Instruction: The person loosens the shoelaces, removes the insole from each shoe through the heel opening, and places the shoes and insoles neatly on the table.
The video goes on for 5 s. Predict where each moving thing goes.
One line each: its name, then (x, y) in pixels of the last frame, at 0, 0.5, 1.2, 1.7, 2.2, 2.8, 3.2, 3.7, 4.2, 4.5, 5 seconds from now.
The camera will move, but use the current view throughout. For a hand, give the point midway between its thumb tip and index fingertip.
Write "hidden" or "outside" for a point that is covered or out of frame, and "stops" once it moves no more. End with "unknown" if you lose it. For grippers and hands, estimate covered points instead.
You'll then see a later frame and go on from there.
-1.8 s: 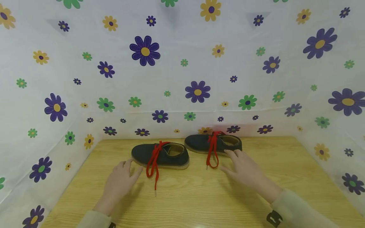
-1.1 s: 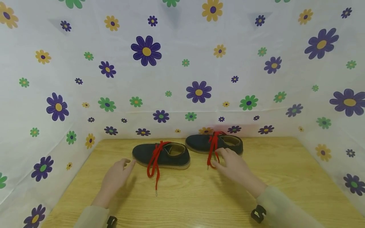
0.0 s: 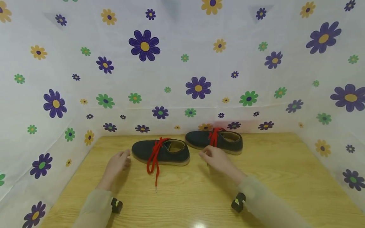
dark navy shoe: (161, 153) (161, 153) (161, 153) (161, 152) (161, 152) (162, 154) (166, 158) (172, 161) (181, 169) (186, 172) (191, 176)
red shoelace: (155, 155) (155, 155) (155, 155) (155, 155) (154, 155) (157, 158) (161, 161) (169, 164) (179, 171) (183, 173) (191, 176)
left hand: (127, 149) (126, 148) (128, 147) (131, 147) (132, 148) (133, 153) (136, 158) (140, 162) (148, 170) (152, 173) (156, 177)
right hand: (194, 151) (189, 151) (184, 148) (182, 147) (181, 147) (184, 147) (189, 148) (194, 152) (205, 158) (210, 161) (217, 165)

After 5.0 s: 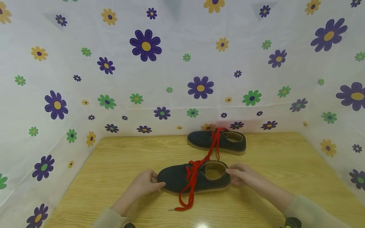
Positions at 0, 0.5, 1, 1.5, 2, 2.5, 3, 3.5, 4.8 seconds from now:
right hand: (220, 166) (223, 169) (224, 169) (223, 170) (223, 167) (219, 160) (214, 157) (204, 155) (199, 165)

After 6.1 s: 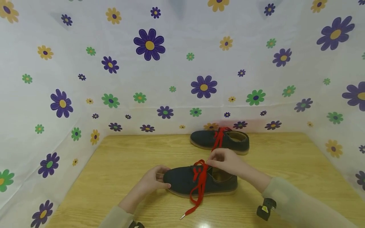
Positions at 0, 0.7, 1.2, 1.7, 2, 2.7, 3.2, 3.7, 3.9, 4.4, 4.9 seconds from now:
right hand: (201, 160) (202, 162) (206, 156) (202, 163) (205, 157) (201, 159) (202, 160) (208, 150) (207, 150) (200, 161) (201, 158)

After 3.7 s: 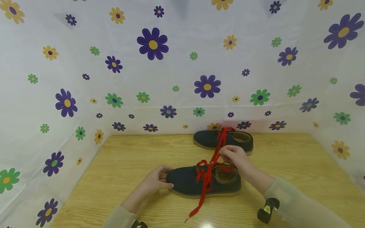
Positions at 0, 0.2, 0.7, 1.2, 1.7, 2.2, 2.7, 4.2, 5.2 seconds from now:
right hand: (211, 150) (211, 150) (203, 161) (204, 158) (212, 147) (209, 149) (202, 161) (203, 160) (208, 156)

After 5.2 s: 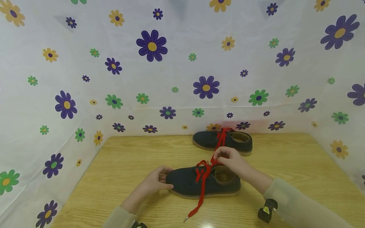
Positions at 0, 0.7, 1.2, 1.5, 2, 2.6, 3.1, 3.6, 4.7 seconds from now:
right hand: (208, 156) (203, 163) (205, 159) (205, 160) (203, 162) (206, 154) (208, 147) (201, 157) (200, 161)

